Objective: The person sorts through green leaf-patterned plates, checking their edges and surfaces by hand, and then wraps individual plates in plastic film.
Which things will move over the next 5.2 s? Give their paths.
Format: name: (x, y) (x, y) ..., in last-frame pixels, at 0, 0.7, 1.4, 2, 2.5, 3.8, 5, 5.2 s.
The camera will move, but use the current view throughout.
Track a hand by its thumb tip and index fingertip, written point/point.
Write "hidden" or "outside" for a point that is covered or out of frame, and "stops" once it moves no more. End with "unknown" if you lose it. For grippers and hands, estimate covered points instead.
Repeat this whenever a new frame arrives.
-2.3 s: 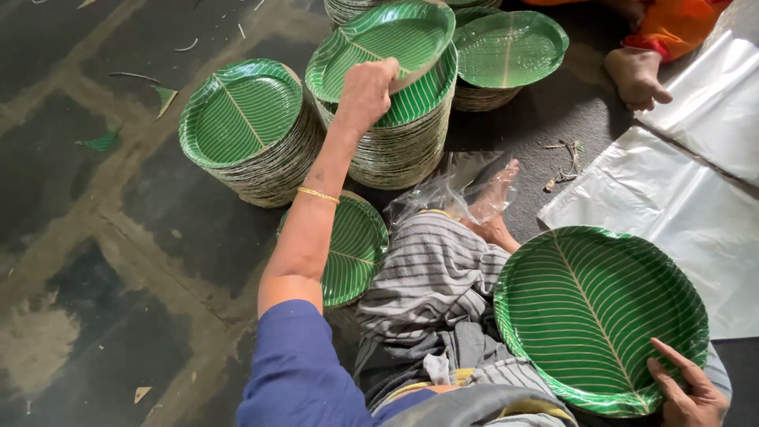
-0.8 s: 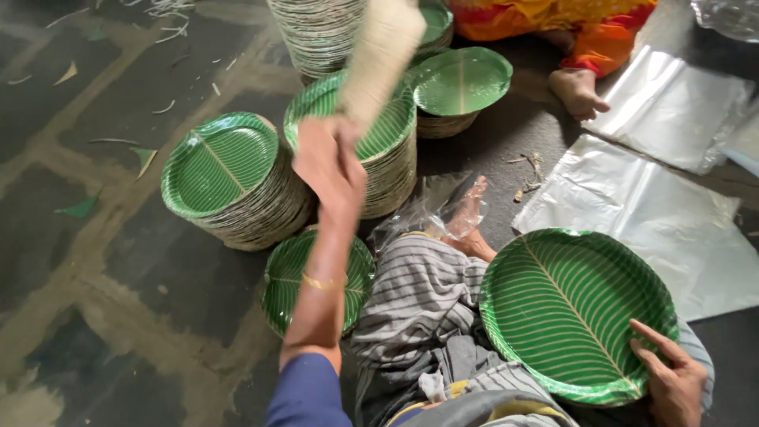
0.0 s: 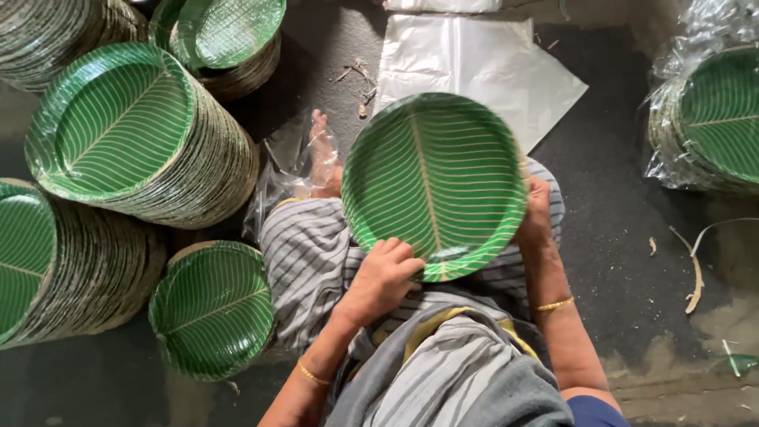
stack of green leaf-patterned plates: (435, 190) (389, 196) (378, 204) (379, 206) (375, 207) (391, 208) (536, 205) (544, 232)
left hand: (414, 284)/(420, 266) (388, 234)/(392, 216) (385, 235)/(377, 226) (367, 234)/(374, 220) (375, 239)/(372, 236) (213, 246)/(220, 238) (476, 185)/(474, 168) (482, 224)/(477, 201)
right hand: (515, 179)/(500, 187) (392, 224)/(405, 161) (376, 265)/(384, 183) (387, 246)/(387, 188) (388, 248)/(385, 190) (433, 213)/(432, 197) (586, 216)/(595, 199) (589, 245)/(600, 234)

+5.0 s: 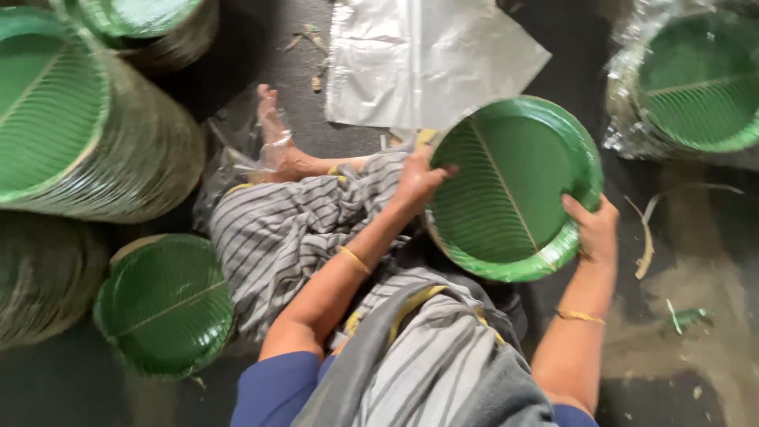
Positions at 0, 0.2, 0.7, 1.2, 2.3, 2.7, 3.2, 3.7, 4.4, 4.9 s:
stack of green leaf-patterned plates: (514, 190) (519, 217) (508, 214) (515, 212) (525, 209) stops
clear plastic bag: (241, 148) (241, 148) (241, 148) (253, 73) (503, 193) (517, 199) (513, 196) (496, 193) (484, 174) (483, 174)
left hand: (453, 171)/(451, 152) (459, 212)/(454, 187) (408, 175)/(386, 147) (233, 72)/(245, 93) (382, 142)/(380, 150) (419, 121)/(421, 133) (409, 141)/(412, 144) (452, 193)/(446, 182) (503, 158)/(491, 154) (396, 154)/(427, 143)
right hand: (562, 200)/(571, 182) (565, 228)/(576, 217) (459, 187)/(509, 139) (464, 184)/(508, 137) (614, 215)/(613, 224) (620, 225)/(626, 229) (611, 227)/(611, 223) (456, 207)/(460, 190) (467, 189)/(578, 76) (537, 142)/(525, 118)

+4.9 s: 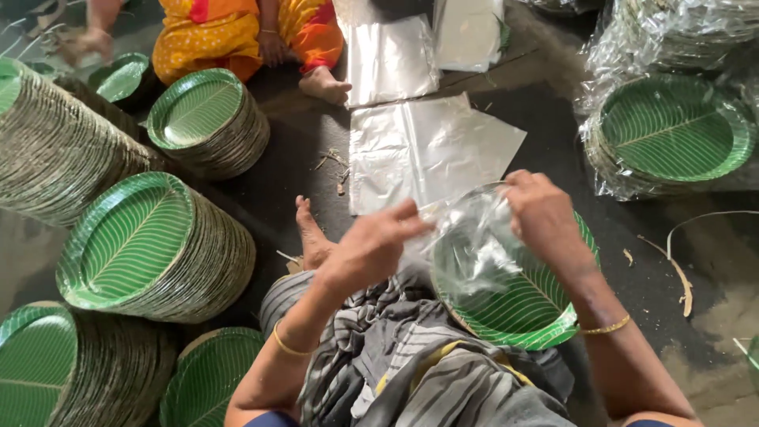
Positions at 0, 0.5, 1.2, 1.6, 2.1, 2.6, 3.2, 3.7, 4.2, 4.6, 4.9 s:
stack of green leaf-patterned plates: (516, 268) (516, 268) (516, 268) (516, 268) (516, 268) (516, 268) (555, 199) (553, 223) hidden hidden hidden
clear plastic bag: (468, 243) (534, 115) (548, 114) (523, 139) (517, 199) (530, 233) (594, 189) (544, 226) hidden hidden hidden
bunch of green leaf-patterned plates: hidden hidden hidden hidden hidden hidden hidden hidden (114, 248) (109, 234) (341, 243)
left hand: (394, 237)/(418, 225) (383, 148)/(397, 102) (418, 136)/(432, 98) (423, 204)/(438, 182) (428, 231)/(427, 239) (431, 284)/(416, 278) (434, 184)/(427, 187) (385, 285)/(376, 285) (185, 248)/(177, 242) (165, 242)/(145, 228) (360, 283)/(360, 272)
right hand: (516, 210)/(500, 193) (631, 160)/(674, 113) (618, 163)/(610, 158) (553, 218)/(556, 211) (588, 248)/(576, 225) (609, 266)/(606, 262) (693, 230)/(712, 240) (594, 265)/(597, 280) (518, 190)/(516, 189) (499, 217)/(494, 210) (410, 201)/(381, 180)

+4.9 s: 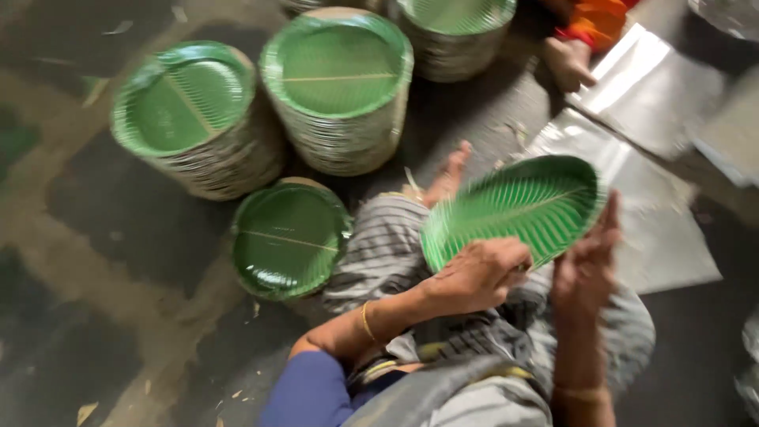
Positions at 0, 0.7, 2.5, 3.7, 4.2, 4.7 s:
bunch of green leaf-patterned plates: (512, 216) (512, 240) (512, 240) (515, 252) stops
bent green leaf-patterned plate: hidden hidden hidden hidden (490, 245) (444, 223)
left hand: (501, 262)/(512, 254) (525, 268)/(536, 264) (324, 268)/(328, 267) (420, 217)/(423, 216) (518, 282)/(526, 269) (427, 242)/(436, 224)
right hand: (617, 237)/(600, 196) (553, 248)/(568, 211) (571, 296)/(572, 293) (567, 291)/(565, 261) (539, 273)/(538, 248) (552, 281)/(568, 244)

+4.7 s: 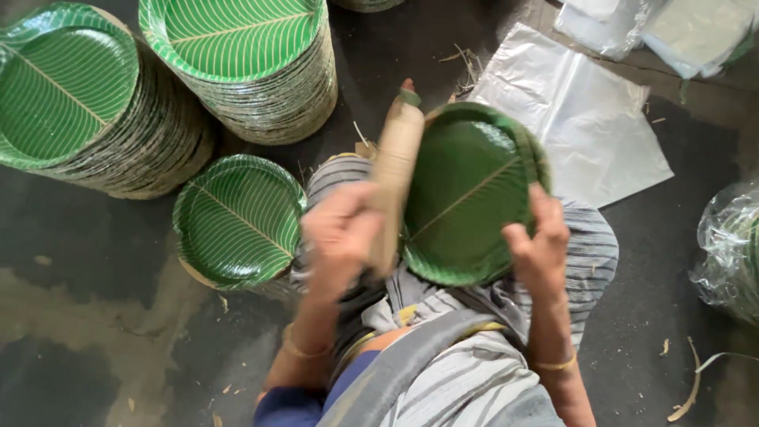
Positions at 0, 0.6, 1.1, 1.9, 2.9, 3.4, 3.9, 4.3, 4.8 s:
bunch of green leaf-patterned plates: (472, 196) (524, 185) (556, 222) (577, 219) (564, 227) (538, 255) (550, 192) (491, 216) (489, 218)
bent green leaf-patterned plate: (395, 180) (268, 237) stops
green leaf-patterned plate: hidden hidden hidden hidden hidden hidden (213, 20) (225, 27) outside
left hand: (373, 213)/(379, 192) (434, 220)/(397, 167) (488, 206)/(506, 173) (617, 278)/(640, 218) (572, 305)/(614, 249) (559, 183)/(555, 177) (433, 124)/(421, 103) (269, 78)/(274, 77) (235, 31)/(237, 31)
right hand: (512, 226)/(525, 184) (565, 243)/(571, 226) (623, 248)/(640, 223) (615, 290)/(611, 289) (646, 238)/(635, 246) (614, 273)/(614, 268) (606, 225)/(596, 205) (532, 250)/(529, 237) (530, 249)/(527, 238)

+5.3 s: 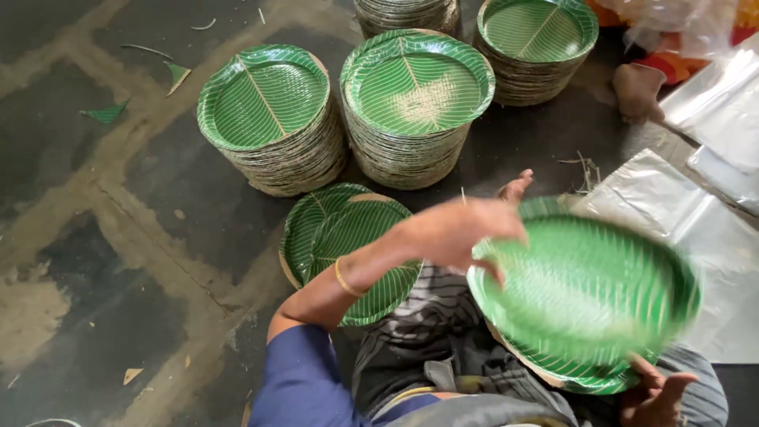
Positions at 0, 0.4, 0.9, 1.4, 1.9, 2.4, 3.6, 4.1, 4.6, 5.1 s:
bunch of green leaf-patterned plates: (575, 314) (569, 314) (566, 309) (566, 294) (609, 306) (597, 286) (582, 284) (591, 287) (590, 290) (603, 288)
green leaf-patterned plate: (587, 285) (569, 316) (569, 310) (583, 295) hidden hidden hidden hidden hidden hidden
green leaf-patterned plate: (416, 81) (421, 45) (425, 59) (648, 126) (621, 303) hidden hidden hidden hidden hidden
left hand: (505, 268)/(514, 244) (403, 86)/(417, 53) (418, 142)/(413, 132) (525, 153)/(520, 158) (592, 390)/(595, 381) (571, 321)/(579, 316) (556, 292)/(550, 293) (582, 314)/(583, 298) (584, 325)/(590, 313) (525, 257)/(540, 220)
right hand: (679, 362)/(624, 342) (666, 373)/(634, 358) (654, 369)/(629, 372) (640, 369)/(646, 363) (688, 380)/(662, 374) (627, 295)/(629, 274) (577, 327)/(618, 287) (604, 314)/(621, 289) (607, 320)/(621, 293) (628, 325)/(636, 301)

